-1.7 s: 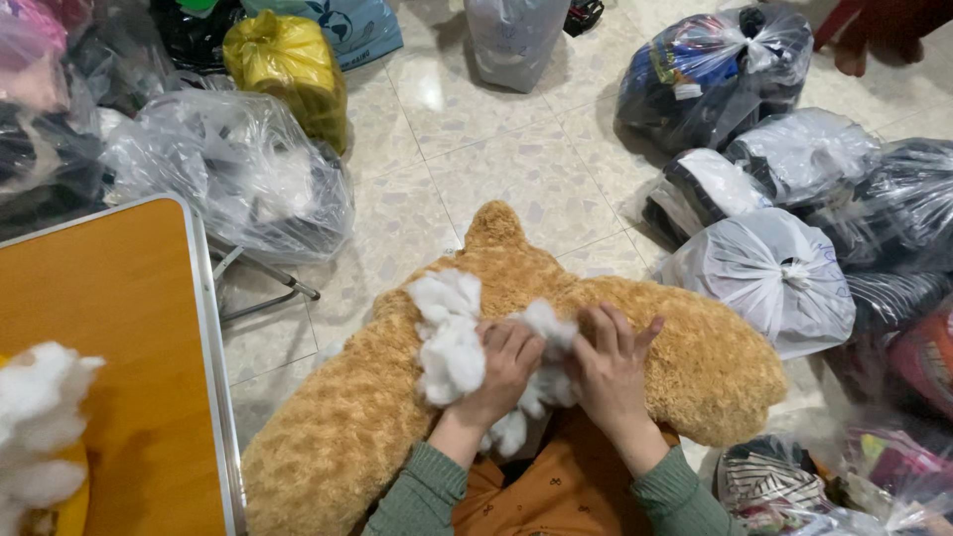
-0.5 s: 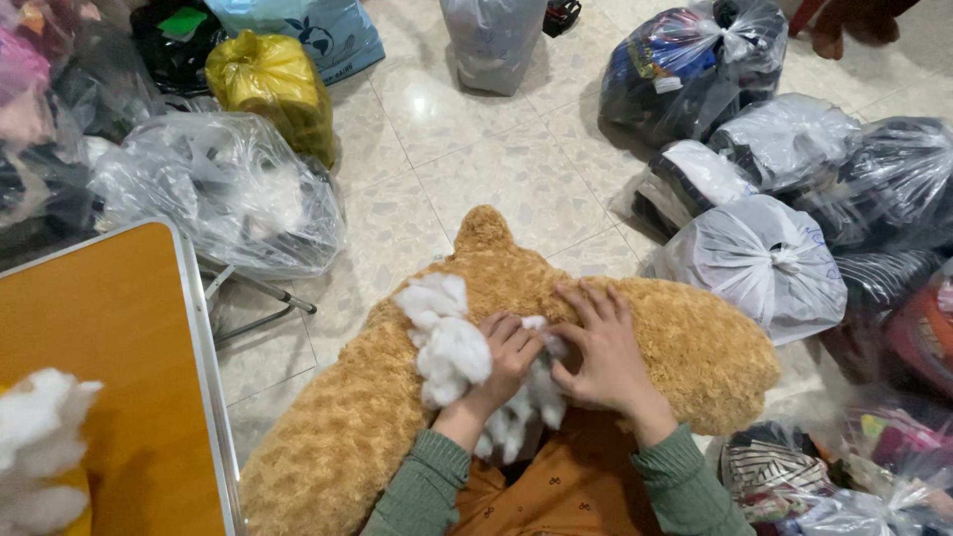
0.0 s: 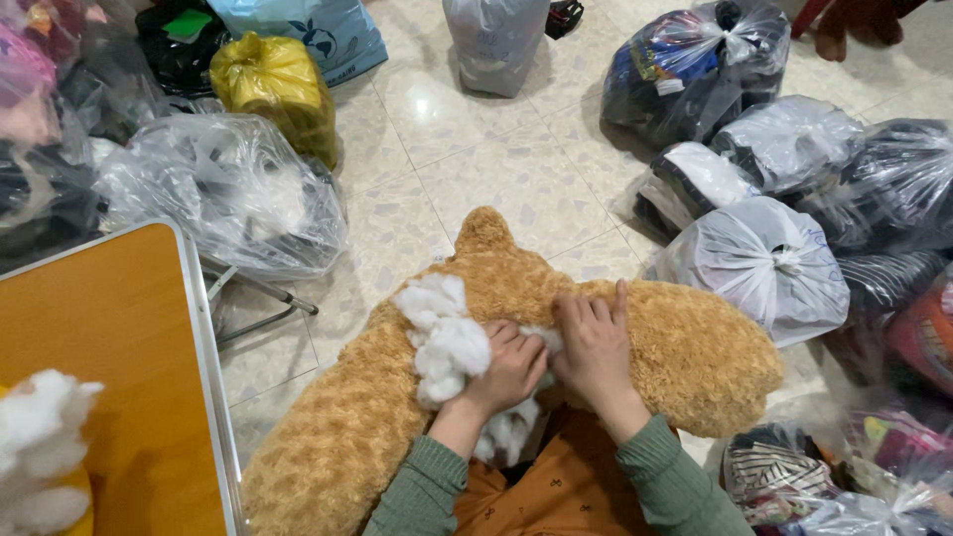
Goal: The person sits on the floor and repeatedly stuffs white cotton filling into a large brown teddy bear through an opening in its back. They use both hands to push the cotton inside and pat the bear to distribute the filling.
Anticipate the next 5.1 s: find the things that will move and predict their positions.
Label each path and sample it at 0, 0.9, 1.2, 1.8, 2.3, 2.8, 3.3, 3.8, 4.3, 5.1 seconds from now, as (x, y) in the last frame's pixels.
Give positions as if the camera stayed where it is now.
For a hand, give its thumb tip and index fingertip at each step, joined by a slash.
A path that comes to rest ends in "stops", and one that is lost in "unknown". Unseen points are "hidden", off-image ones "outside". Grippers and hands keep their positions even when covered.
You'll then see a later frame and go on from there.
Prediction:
large clump of white cotton filling: (474, 360) (478, 355) (493, 377) (507, 377) (512, 382) (521, 377) (516, 380) (523, 386) (521, 403) (502, 378)
left hand: (544, 354)/(537, 352) (520, 379)/(525, 351) (511, 380)/(494, 316) (522, 335)/(519, 328) (541, 398)/(532, 355) (533, 347)/(532, 347) (511, 323)/(512, 263) (518, 323)/(524, 292) (535, 352)/(528, 333) (494, 413)/(526, 402)
right hand: (554, 347)/(554, 298) (534, 368)/(515, 326) (549, 368)/(523, 328) (539, 362)/(530, 304) (549, 336)/(536, 308) (563, 355)/(552, 291) (560, 345)/(537, 296) (566, 331)/(567, 295) (546, 363)/(535, 329) (541, 352)/(537, 342)

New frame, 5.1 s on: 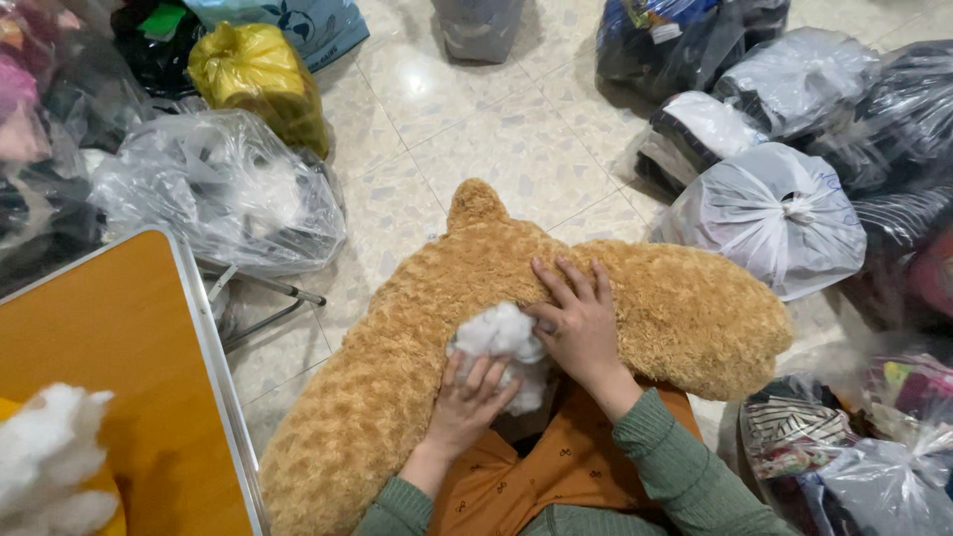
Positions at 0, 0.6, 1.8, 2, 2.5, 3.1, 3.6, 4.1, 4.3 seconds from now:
large clump of white cotton filling: (500, 350) (515, 341) (525, 306) (533, 320) (528, 311) (519, 303) (526, 346) (522, 355) (528, 359)
left hand: (495, 385)/(525, 372) (525, 298)/(520, 287) (538, 308)/(537, 298) (523, 341)/(529, 315) (482, 289)/(507, 227) (489, 279)/(503, 223) (487, 330)/(517, 263) (498, 382)/(510, 368) (515, 391)/(516, 377)
right hand: (537, 322)/(533, 312) (522, 386)/(532, 282) (542, 316)/(563, 254) (557, 301)/(563, 248) (552, 307)/(559, 244) (537, 353)/(536, 338) (540, 401)/(533, 398) (537, 399)/(536, 397) (531, 407)/(530, 405)

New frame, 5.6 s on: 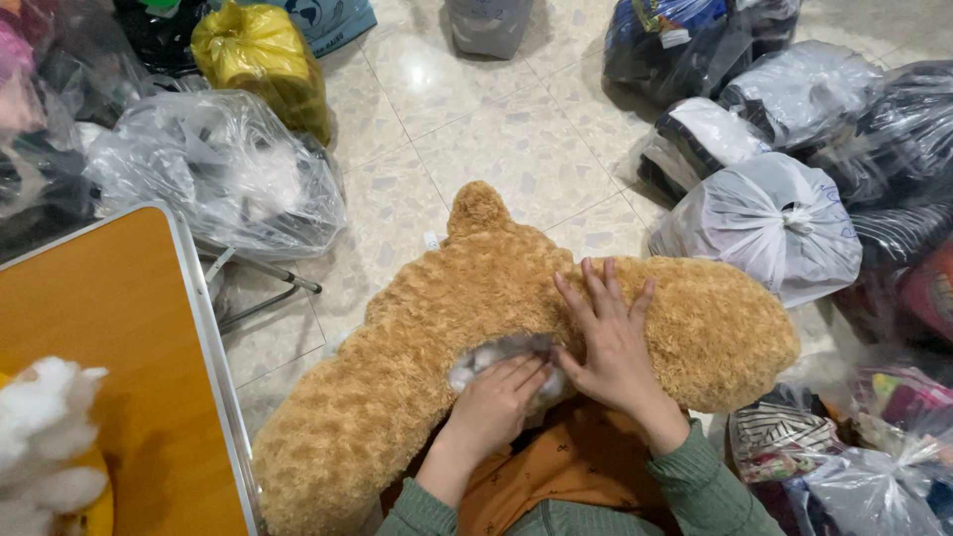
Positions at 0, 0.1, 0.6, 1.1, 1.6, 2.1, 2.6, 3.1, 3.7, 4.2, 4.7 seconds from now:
large brown teddy bear: (503, 310) (502, 311) (500, 312) (503, 312) (506, 311) (502, 314) (515, 310) (523, 302) (524, 312) (518, 310) (515, 316)
left hand: (534, 386)/(541, 368) (535, 392)/(522, 396) (544, 437)/(513, 416) (563, 441)/(526, 417) (576, 410)/(550, 362) (569, 425)/(529, 403) (530, 322)/(549, 262) (534, 302)/(547, 252) (628, 351)/(599, 255) (559, 312)/(566, 280) (569, 338)/(585, 286)
right hand: (555, 349)/(559, 275) (556, 348)/(557, 278) (561, 340)/(559, 297) (569, 340)/(561, 313) (575, 336)/(564, 311) (591, 330)/(584, 307) (598, 326)/(623, 272) (587, 338)/(620, 271) (685, 301)/(707, 291) (760, 262)/(817, 253) (759, 291)/(739, 279)

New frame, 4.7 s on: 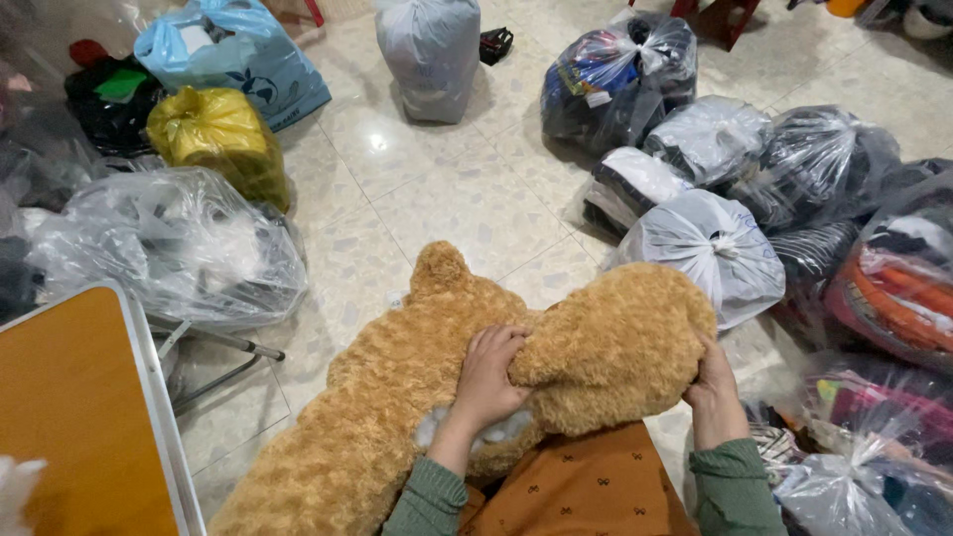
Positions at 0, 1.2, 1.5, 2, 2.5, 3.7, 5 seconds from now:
large brown teddy bear: (469, 368) (466, 363) (468, 363) (454, 375) (434, 379) (438, 365) (443, 362)
left hand: (521, 386)/(531, 332) (571, 355)/(533, 277) (558, 390)/(526, 305) (519, 384)/(525, 364) (444, 421)/(381, 350) (423, 343)/(424, 322) (434, 381)/(425, 323)
right hand: (696, 319)/(678, 310) (692, 329)/(698, 293) (755, 314)/(839, 309) (555, 356)/(555, 324) (513, 385)/(522, 330) (465, 379)/(449, 326) (476, 368)/(446, 325)

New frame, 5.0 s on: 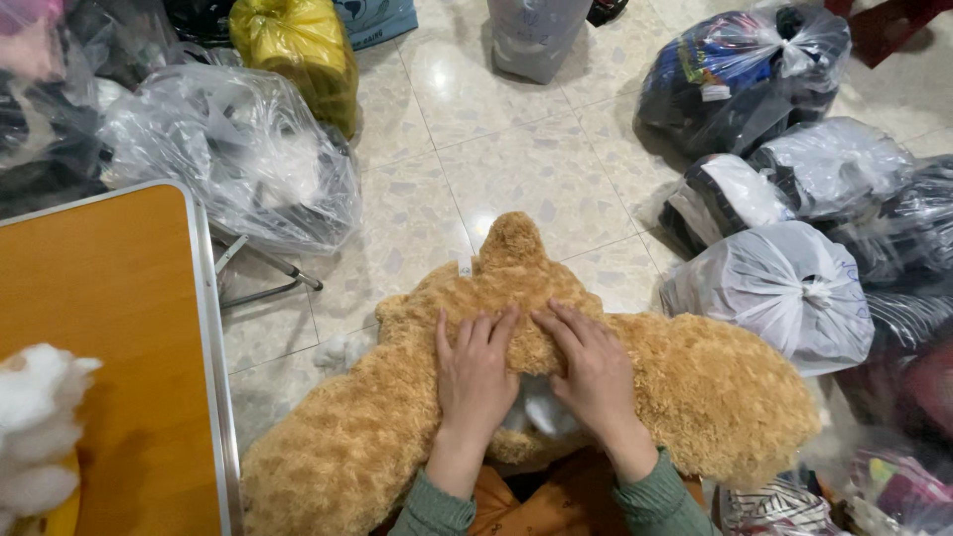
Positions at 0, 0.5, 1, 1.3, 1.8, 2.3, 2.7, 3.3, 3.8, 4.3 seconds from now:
left hand: (508, 364)/(514, 303) (496, 361)/(511, 307) (554, 384)/(524, 304) (552, 371)/(545, 300) (520, 383)/(521, 297) (471, 342)/(482, 291) (522, 377)/(500, 289) (486, 333)/(493, 300) (493, 380)/(469, 298) (472, 367)/(471, 303)
right hand: (556, 363)/(539, 312) (557, 381)/(550, 315) (582, 338)/(562, 297) (574, 363)/(562, 303) (564, 363)/(553, 303) (551, 388)/(552, 307) (573, 365)/(552, 305) (552, 375)/(544, 309) (572, 366)/(541, 311) (560, 377)/(542, 313)

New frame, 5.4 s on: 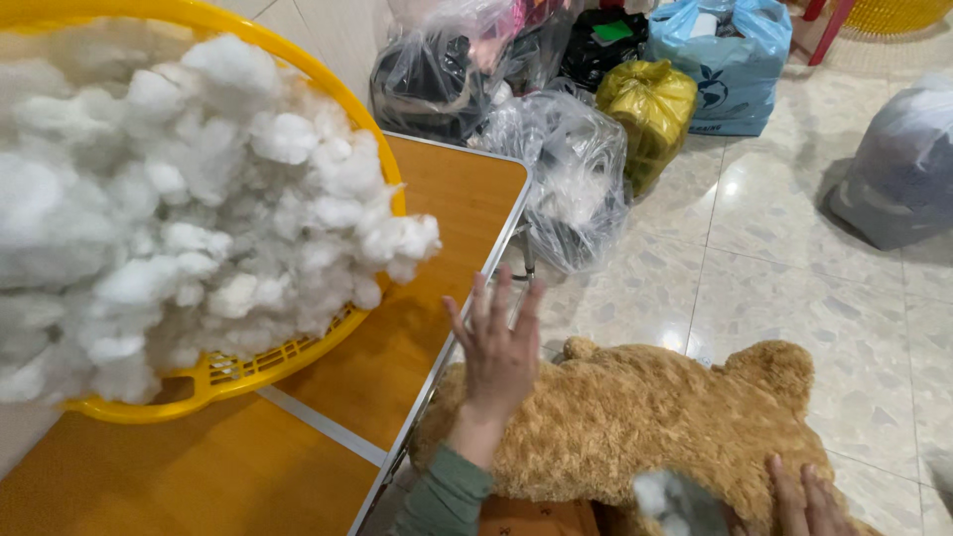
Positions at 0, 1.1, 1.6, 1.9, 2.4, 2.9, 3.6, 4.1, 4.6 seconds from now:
large brown teddy bear: (700, 442) (702, 451) (735, 454) (727, 459) (723, 459) (735, 459) (726, 466) (743, 463) (734, 469)
small clump of white cotton filling: (402, 241) (494, 328) (723, 502) (704, 517) (682, 513) (705, 514) hidden hidden hidden
left hand: (531, 319)/(533, 283) (470, 346)/(476, 341) (695, 505)/(705, 505) (697, 532)/(705, 526) (649, 481)/(696, 425) (708, 507)/(717, 456) outside (720, 505)/(720, 446) (667, 447)/(702, 388)
right hand: (736, 500)/(779, 460) (726, 508)/(772, 448) (766, 535)/(802, 476) (739, 532)/(747, 516) (708, 526)/(731, 503) (719, 526)/(798, 466) (749, 530)/(791, 478) outside/(811, 461) (799, 530)/(810, 458)

